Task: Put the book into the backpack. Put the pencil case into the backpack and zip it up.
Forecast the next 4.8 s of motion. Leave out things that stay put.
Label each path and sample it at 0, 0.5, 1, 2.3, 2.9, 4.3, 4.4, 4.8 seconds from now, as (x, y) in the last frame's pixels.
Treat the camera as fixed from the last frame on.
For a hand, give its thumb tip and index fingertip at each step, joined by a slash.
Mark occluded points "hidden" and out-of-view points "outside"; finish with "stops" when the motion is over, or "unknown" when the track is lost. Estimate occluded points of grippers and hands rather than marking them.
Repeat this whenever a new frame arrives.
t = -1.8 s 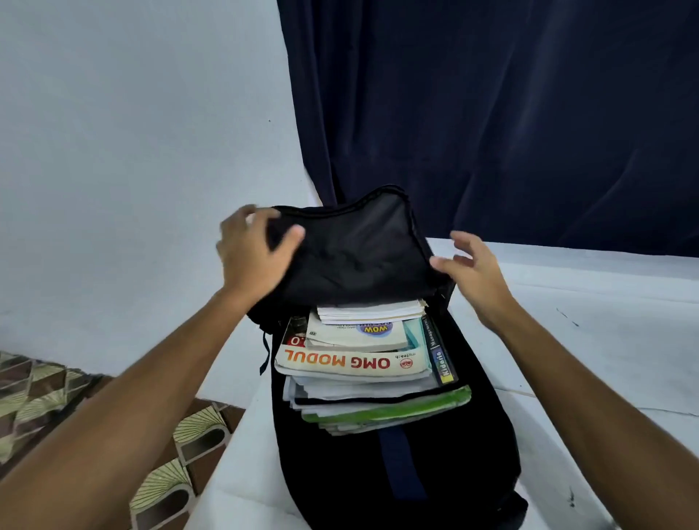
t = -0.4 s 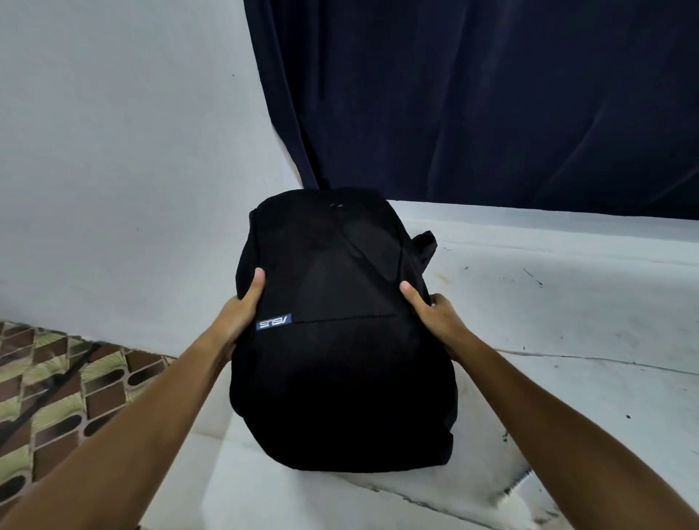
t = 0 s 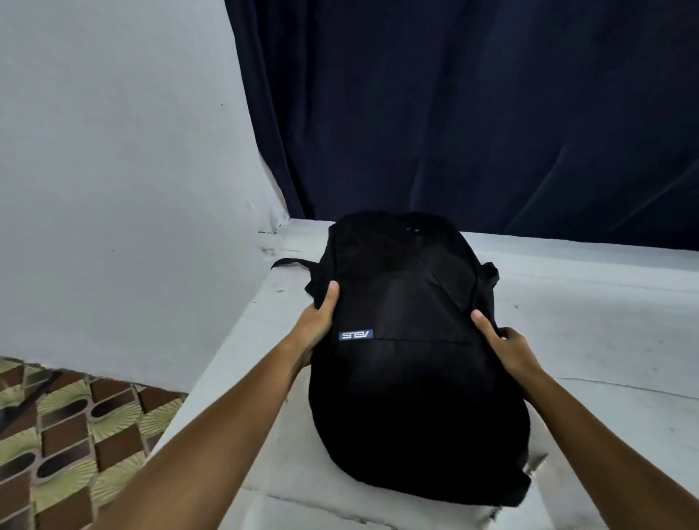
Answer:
black backpack: (415, 355) (420, 358) (422, 352) (393, 329) (401, 340) (369, 302) stops
left hand: (338, 280)/(346, 303) (308, 259)/(308, 275) (344, 216)/(340, 217) (328, 297)/(301, 275) (389, 282)/(374, 264) (358, 174)/(324, 187) (359, 171)/(325, 188) (363, 171)/(328, 192)
right hand: (474, 310)/(480, 340) (428, 284)/(450, 258) (406, 290)/(452, 273) (377, 329)/(379, 328) (412, 250)/(414, 247) (356, 264)/(371, 237) (354, 260)/(374, 235) (355, 251)/(363, 256)

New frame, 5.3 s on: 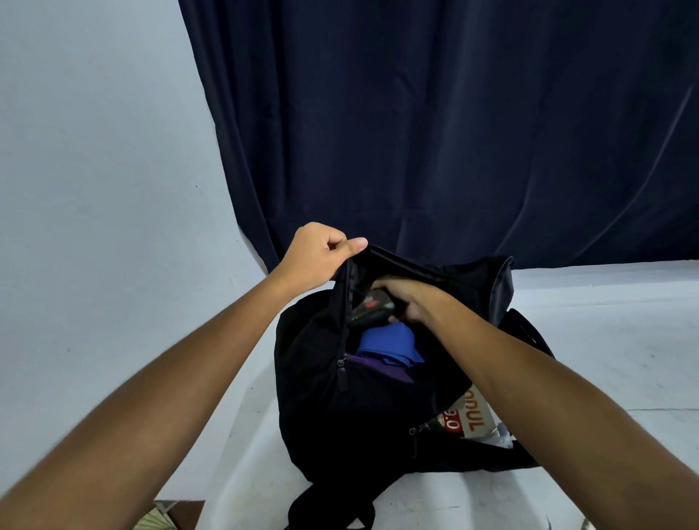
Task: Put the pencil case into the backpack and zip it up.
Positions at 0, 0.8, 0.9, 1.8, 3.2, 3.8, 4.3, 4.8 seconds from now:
black backpack: (393, 377) (399, 396) (400, 401) (434, 390) stops
translucent pencil case: (372, 309) (491, 336) (523, 356) outside outside outside outside outside
left hand: (362, 238)/(323, 260) (387, 268)/(347, 285) (414, 280)/(380, 295) outside outside outside outside outside
right hand: (366, 289)/(370, 294) (556, 306)/(590, 311) (600, 334)/(626, 341) outside outside outside outside outside

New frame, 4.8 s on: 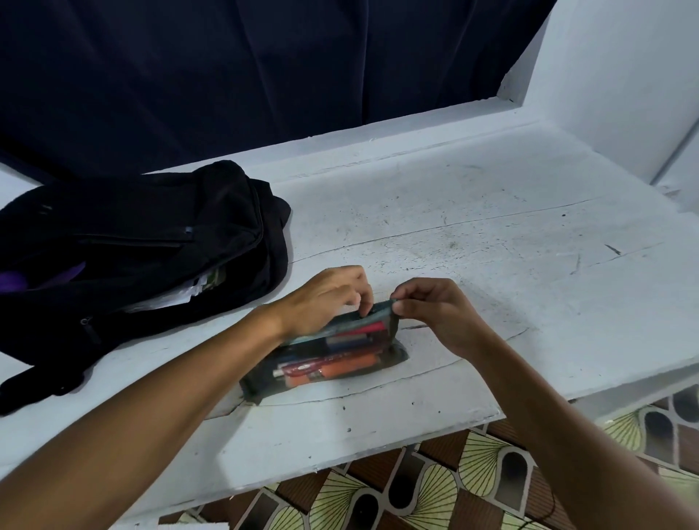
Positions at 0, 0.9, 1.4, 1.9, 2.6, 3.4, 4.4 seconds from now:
translucent pencil case: (324, 353) (318, 354) (319, 359) (321, 359) (326, 360) (324, 362) (311, 358)
small paintbrush: hidden hidden (267, 327) (311, 313) (309, 344) (303, 347) hidden
left hand: (357, 295)/(362, 318) (250, 362)/(249, 334) (243, 358)/(243, 347) (264, 359)/(243, 354) (251, 348)/(241, 346) (283, 356)/(273, 355) (271, 328)/(268, 342)
right hand: (389, 310)/(392, 302) (285, 290)/(269, 297) (287, 321)/(284, 316) (345, 309)/(345, 322) (362, 317)/(353, 317) (314, 338)/(328, 339) (286, 331)/(304, 340)

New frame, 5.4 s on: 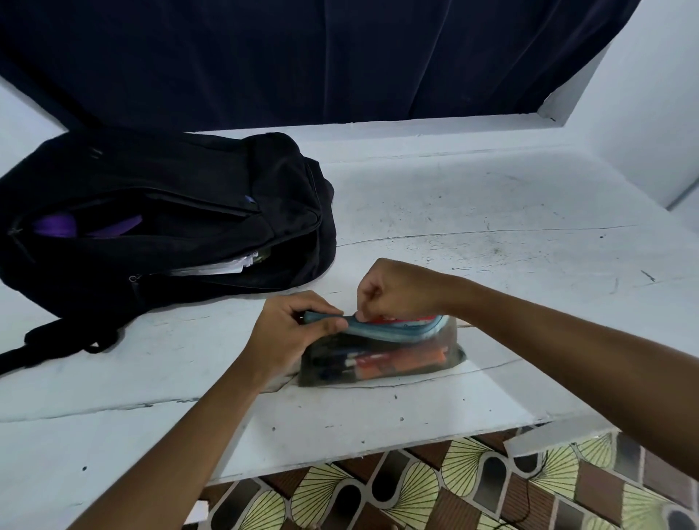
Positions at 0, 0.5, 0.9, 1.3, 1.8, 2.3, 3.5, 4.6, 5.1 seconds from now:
left hand: (348, 325)/(344, 317) (344, 318)/(346, 315) (344, 318)/(347, 316) (339, 313)/(342, 313) (353, 315)/(347, 317) (353, 327)/(353, 327) (348, 331)/(347, 328) (360, 340)/(354, 333) (359, 337)/(354, 329)
right hand: (356, 314)/(367, 322) (358, 320)/(357, 319) (358, 324)/(362, 325) (371, 280)/(368, 292) (355, 323)/(358, 296) (368, 326)/(365, 295) (381, 338)/(376, 302) (364, 303)/(364, 325) (350, 304)/(367, 324)

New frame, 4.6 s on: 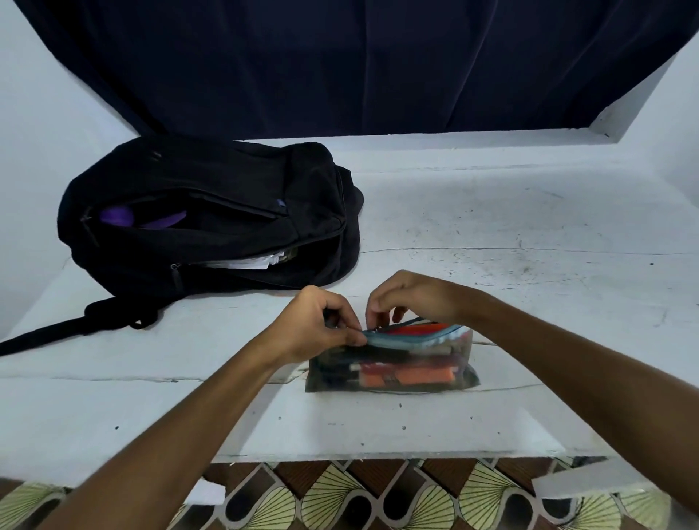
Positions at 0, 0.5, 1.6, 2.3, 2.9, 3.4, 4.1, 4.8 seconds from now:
black backpack: (210, 219) (210, 219) (210, 219) (210, 219) (210, 219) (170, 208) (184, 221) (153, 208)
translucent pencil case: (391, 358) (390, 357) (382, 359) (360, 364) (192, 224) (176, 304) (147, 227) (190, 163)
left hand: (367, 344)/(360, 335) (366, 340)/(360, 331) (347, 333)/(338, 330) (326, 324)/(317, 323) (123, 242)/(137, 241) (148, 232)/(145, 199) (149, 127)/(141, 147) (107, 104)/(100, 127)
right hand: (373, 307)/(372, 329) (360, 307)/(374, 328) (406, 316)/(416, 335) (399, 374)/(373, 337) (278, 192)/(241, 202) (198, 224)/(208, 242) (201, 181)/(198, 202) (204, 156)/(218, 152)

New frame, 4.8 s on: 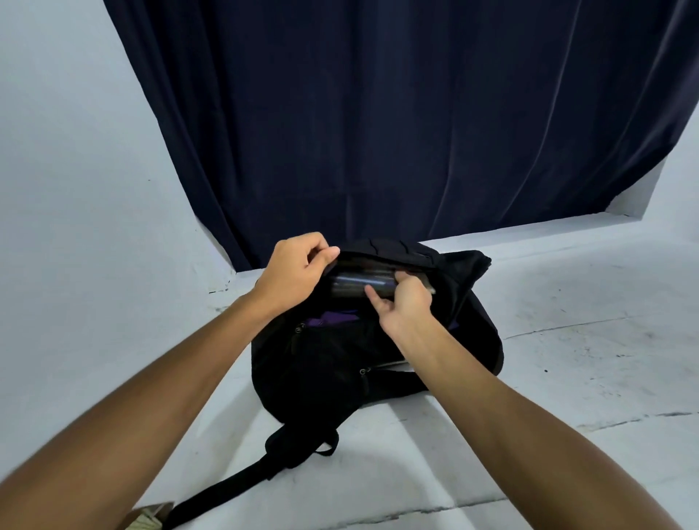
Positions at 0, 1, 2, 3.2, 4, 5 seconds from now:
black backpack: (366, 328) (378, 321) (370, 330) (382, 329) (364, 328) (388, 397)
left hand: (335, 247)/(326, 266) (270, 312)/(285, 314) (281, 374)/(280, 362) (354, 379)/(348, 366) (410, 366)/(350, 370) (291, 525)/outside
right hand: (388, 277)/(391, 272) (307, 375)/(329, 381) (462, 329)/(470, 332) (388, 396)/(402, 415) (469, 294)/(467, 314) outside

